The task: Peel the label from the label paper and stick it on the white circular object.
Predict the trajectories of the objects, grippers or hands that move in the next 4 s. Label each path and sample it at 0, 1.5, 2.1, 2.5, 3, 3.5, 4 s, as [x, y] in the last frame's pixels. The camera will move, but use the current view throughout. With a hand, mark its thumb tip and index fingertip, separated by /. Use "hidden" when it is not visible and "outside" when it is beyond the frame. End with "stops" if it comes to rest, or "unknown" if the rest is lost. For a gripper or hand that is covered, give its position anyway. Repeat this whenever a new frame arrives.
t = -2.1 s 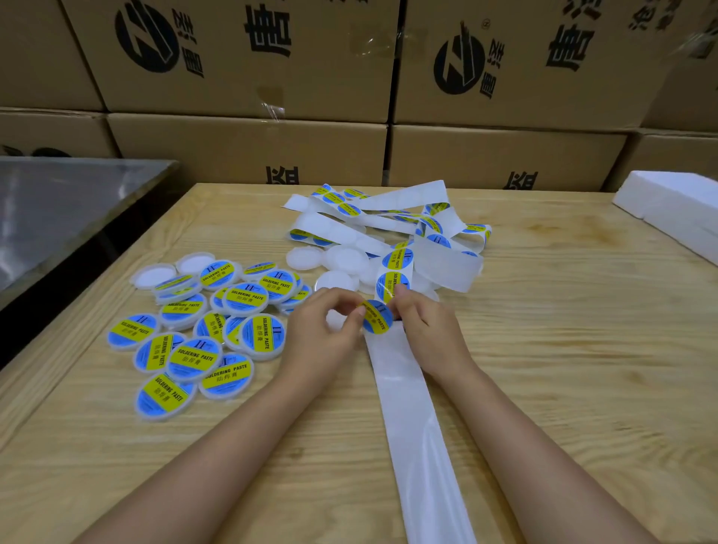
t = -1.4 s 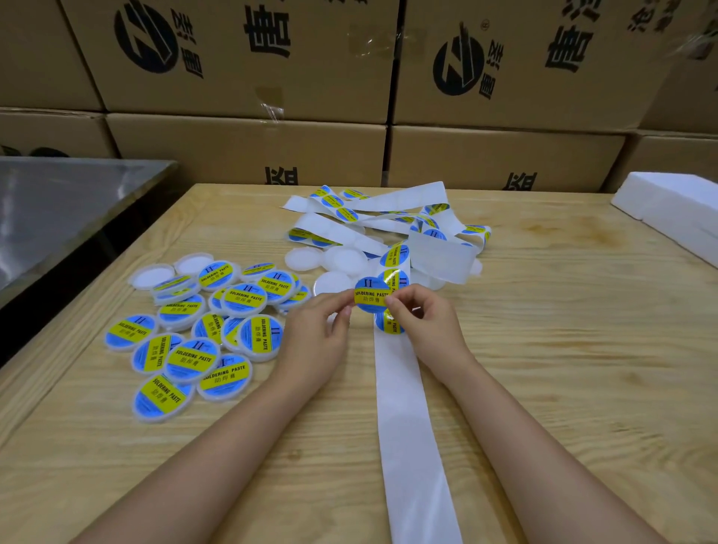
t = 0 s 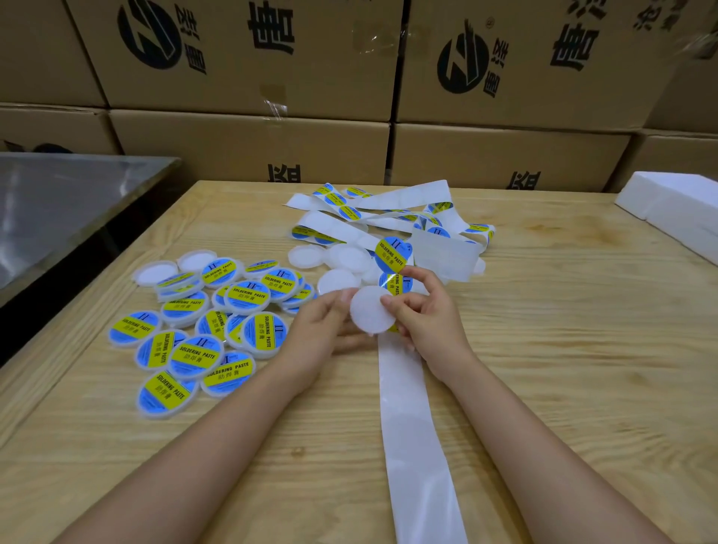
round blue and yellow label: [392, 255] [369, 306] [368, 309] [368, 304] [376, 308] [377, 301] [373, 306]
right hand: [382, 296]/[397, 271] [382, 295]/[388, 311] [376, 301]/[386, 312] [374, 299]/[394, 298] [389, 286]/[396, 309] [359, 298]/[383, 299] [389, 288]/[392, 312]

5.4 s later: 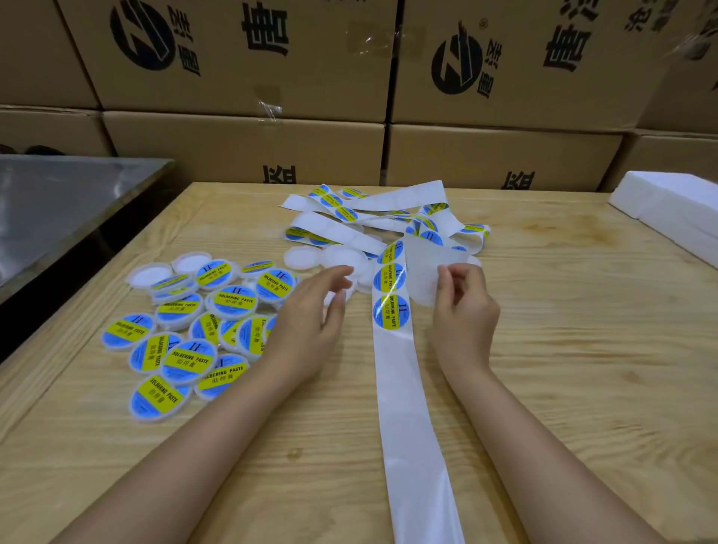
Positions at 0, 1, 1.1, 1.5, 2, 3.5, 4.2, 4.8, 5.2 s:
long label backing strip: [399, 381] [413, 404] [413, 404] [413, 404] [407, 388] [386, 397] [395, 385] stops
round blue and yellow label: [390, 312] [390, 312] [390, 312] [390, 313] [390, 314] [380, 333] [359, 287] [379, 279] [375, 268]
white round lid: hidden [356, 315] [354, 324] [365, 324] hidden hidden [334, 332] [334, 332] [347, 325]
round blue and yellow label: [389, 278] [389, 278] [389, 278] [389, 278] [389, 280] [386, 286] [390, 295] [393, 302] hidden
left hand: [341, 290]/[352, 268] [333, 295]/[336, 281] [324, 315]/[331, 281] [345, 323]/[345, 322] [355, 343]/[354, 336] [375, 330]/[376, 326] [345, 299]/[344, 287] [336, 308]/[315, 272] [364, 330]/[331, 283]
right hand: [445, 269]/[443, 275] [349, 339]/[357, 286] [350, 347]/[355, 302] [354, 340]/[348, 308] [409, 309]/[387, 294] [398, 274]/[384, 313] [379, 294]/[378, 295] [393, 282]/[394, 288] [379, 287]/[385, 276]

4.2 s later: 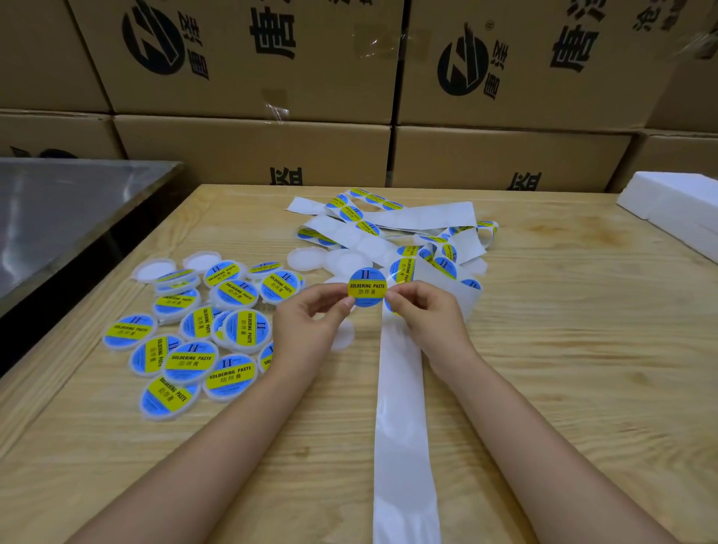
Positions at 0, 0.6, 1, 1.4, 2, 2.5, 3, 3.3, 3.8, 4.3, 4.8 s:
round blue and yellow label: [367, 287] [386, 279] [383, 268] [387, 254] [384, 246] [365, 308] [367, 315] [364, 316] [361, 313] [379, 320] [364, 308]
white round lid: [341, 334] [341, 334] [354, 325] [373, 302] [378, 318] [364, 312] [367, 317] [364, 317] [361, 314] [379, 321] [364, 309]
left hand: [352, 300]/[351, 287] [342, 308]/[322, 272] [370, 331]/[338, 283] [357, 290]/[350, 270] [361, 301]/[384, 304] [347, 300]/[365, 296] [350, 301]/[369, 300] [348, 303]/[367, 304] [346, 304]/[360, 306] [363, 307]/[387, 305] [342, 294]/[361, 293]
right hand: [385, 294]/[385, 296] [399, 282]/[401, 288] [385, 288]/[392, 277] [382, 295]/[395, 268] [377, 301]/[390, 261] [378, 294]/[380, 308] [377, 299]/[384, 317] [375, 303]/[377, 314] [371, 304]/[375, 299] [383, 294]/[394, 308] [364, 307]/[373, 297]

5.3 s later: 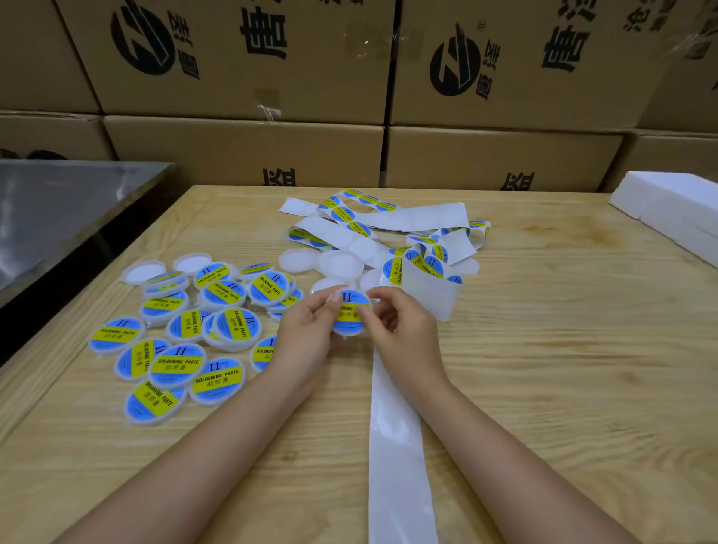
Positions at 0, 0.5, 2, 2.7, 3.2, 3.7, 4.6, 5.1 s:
long label backing strip: [392, 393] [394, 384] [402, 403] [396, 398] [407, 381] [403, 388] stops
round blue and yellow label: [349, 312] [279, 287] [274, 319] stops
white round lid: [349, 313] [279, 288] [274, 320] stops
round blue and yellow label: hidden [394, 298] [393, 356] [390, 353] [367, 305] [372, 290] [383, 266] [380, 251]
white round lid: [328, 289] [328, 289] [328, 289] [328, 289] [328, 289] [328, 289] [355, 302] [366, 311]
left hand: [339, 294]/[352, 288] [260, 295]/[273, 262] [395, 351]/[396, 323] [386, 349]/[386, 335] [351, 298]/[350, 305] [351, 307]/[344, 266] [367, 321]/[343, 286] [351, 301]/[353, 295]
right hand: [358, 307]/[364, 296] [401, 302]/[397, 287] [408, 313]/[385, 307] [400, 278]/[373, 314] [393, 289]/[383, 307] [383, 291]/[386, 300] [375, 295]/[387, 275] [378, 294]/[387, 264]

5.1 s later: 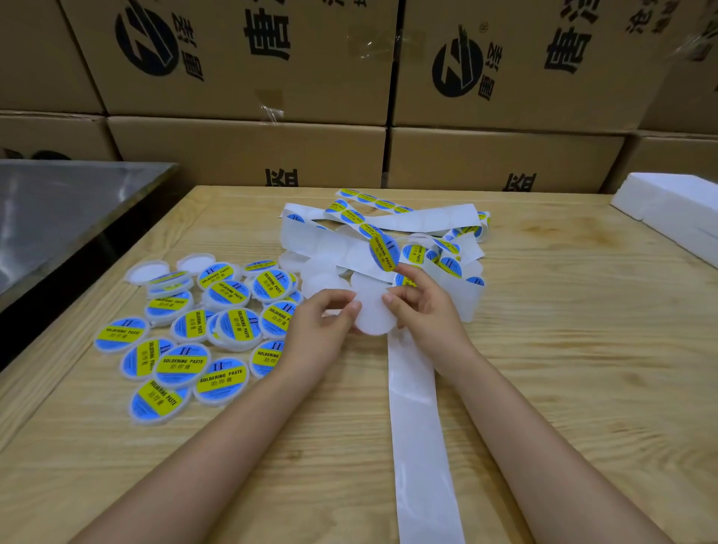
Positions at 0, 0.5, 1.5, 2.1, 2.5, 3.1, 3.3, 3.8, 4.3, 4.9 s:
round blue and yellow label: [384, 251] [388, 254] [372, 312] [368, 316] [365, 308] [381, 311] [380, 305] [359, 303] [309, 287] [287, 302]
white round lid: [374, 311] [367, 303] [372, 314] [368, 317] [365, 310] [381, 312] [380, 307] [359, 305] [310, 288] [287, 303]
left hand: [355, 301]/[357, 295] [345, 298]/[368, 298] [353, 303]/[370, 310] [348, 318]/[363, 323] [348, 312]/[363, 320] [364, 307]/[382, 311] [358, 308]/[374, 308] [337, 295]/[361, 300] [290, 268]/[308, 258] [252, 305]/[258, 264]
right hand: [381, 294]/[390, 264] [386, 292]/[394, 269] [377, 294]/[385, 310] [374, 303]/[386, 314] [374, 303]/[383, 309] [391, 282]/[398, 305] [359, 296]/[389, 298] [378, 294]/[374, 297] [405, 286]/[401, 259] [375, 324]/[395, 284]

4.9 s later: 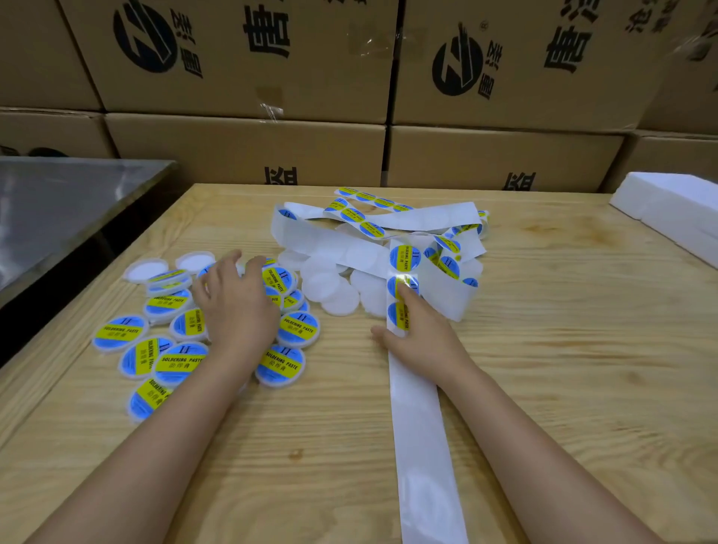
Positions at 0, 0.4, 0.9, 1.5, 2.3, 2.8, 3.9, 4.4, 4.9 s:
long label backing strip: [414, 393] [418, 394] [396, 398] [394, 397] [420, 385] [419, 401] stops
round blue and yellow label: [288, 300] [272, 310] [272, 310] [272, 310] [272, 310] [272, 310] hidden hidden hidden
white round lid: [288, 301] [272, 311] [272, 311] [272, 311] [272, 311] [272, 311] hidden hidden hidden
round blue and yellow label: [399, 317] [404, 341] [395, 353] [394, 356] [372, 295] [372, 285] [369, 275] [383, 257] [394, 245]
white round lid: [340, 298] [340, 298] [340, 298] [340, 298] [340, 298] [340, 298] [349, 329] [352, 316] [355, 303]
left hand: [252, 303]/[257, 263] [385, 330]/[390, 319] [390, 341]/[397, 318] [382, 345]/[383, 346] [354, 300]/[358, 297] [343, 305]/[352, 275] [358, 329]/[343, 304] [362, 330]/[352, 295] [338, 297]/[342, 280]
right hand: [375, 323]/[395, 283] [418, 276]/[395, 305] [417, 275]/[389, 303] [405, 286]/[395, 325] [405, 283]/[390, 300] [384, 289]/[384, 300] [355, 321]/[372, 285] [369, 309]/[380, 270] [376, 298]/[390, 264]

